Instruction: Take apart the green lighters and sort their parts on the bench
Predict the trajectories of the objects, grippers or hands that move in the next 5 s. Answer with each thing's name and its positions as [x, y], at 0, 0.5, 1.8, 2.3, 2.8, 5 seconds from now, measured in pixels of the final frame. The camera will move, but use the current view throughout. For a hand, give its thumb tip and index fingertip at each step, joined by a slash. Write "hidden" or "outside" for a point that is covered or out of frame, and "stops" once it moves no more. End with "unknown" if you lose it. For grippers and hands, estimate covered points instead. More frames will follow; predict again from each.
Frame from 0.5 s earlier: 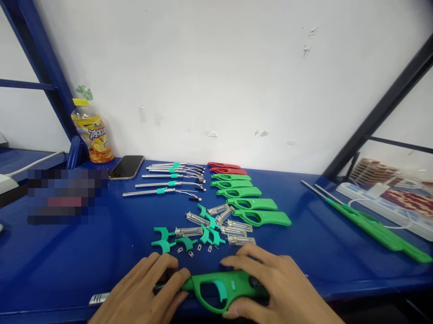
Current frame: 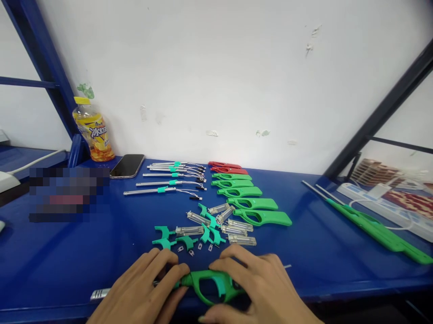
green lighter cover half: [230, 284] [229, 279] [305, 255] stops
teal plastic trigger: [220, 284] [221, 281] [206, 275] hidden hidden hidden
clear gas tank: hidden hidden [237, 267] [238, 268] [239, 268] [233, 253]
metal nozzle tube with wired igniter: [150, 286] [152, 287] [142, 281] [151, 280] stops
black-handled screwdriver: [242, 283] [244, 282] [267, 281] [269, 279] [265, 283] [262, 276]
left hand: [175, 286]/[188, 271] [177, 285]/[187, 267] [186, 269]/[197, 274] unknown
right hand: [201, 321]/[209, 272] [198, 308]/[209, 268] [238, 268]/[227, 263] [238, 271]/[229, 264] [245, 266]/[230, 265] [237, 261]/[230, 252]

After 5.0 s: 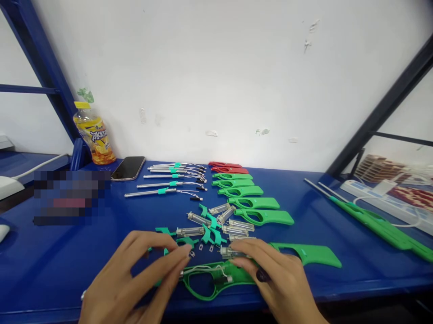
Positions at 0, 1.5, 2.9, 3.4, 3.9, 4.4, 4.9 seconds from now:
metal nozzle tube with wired igniter: [149, 283] [152, 282] hidden hidden [218, 281] [147, 197] [151, 202]
black-handled screwdriver: [262, 276] [275, 290] [275, 289] [274, 288] [273, 287] [271, 283] [272, 286]
right hand: [237, 261]/[231, 253] [239, 285]/[237, 269] [239, 285]/[236, 268] [241, 284]/[236, 267] [242, 276]/[234, 267] [237, 278]/[232, 262] [239, 286]/[232, 264]

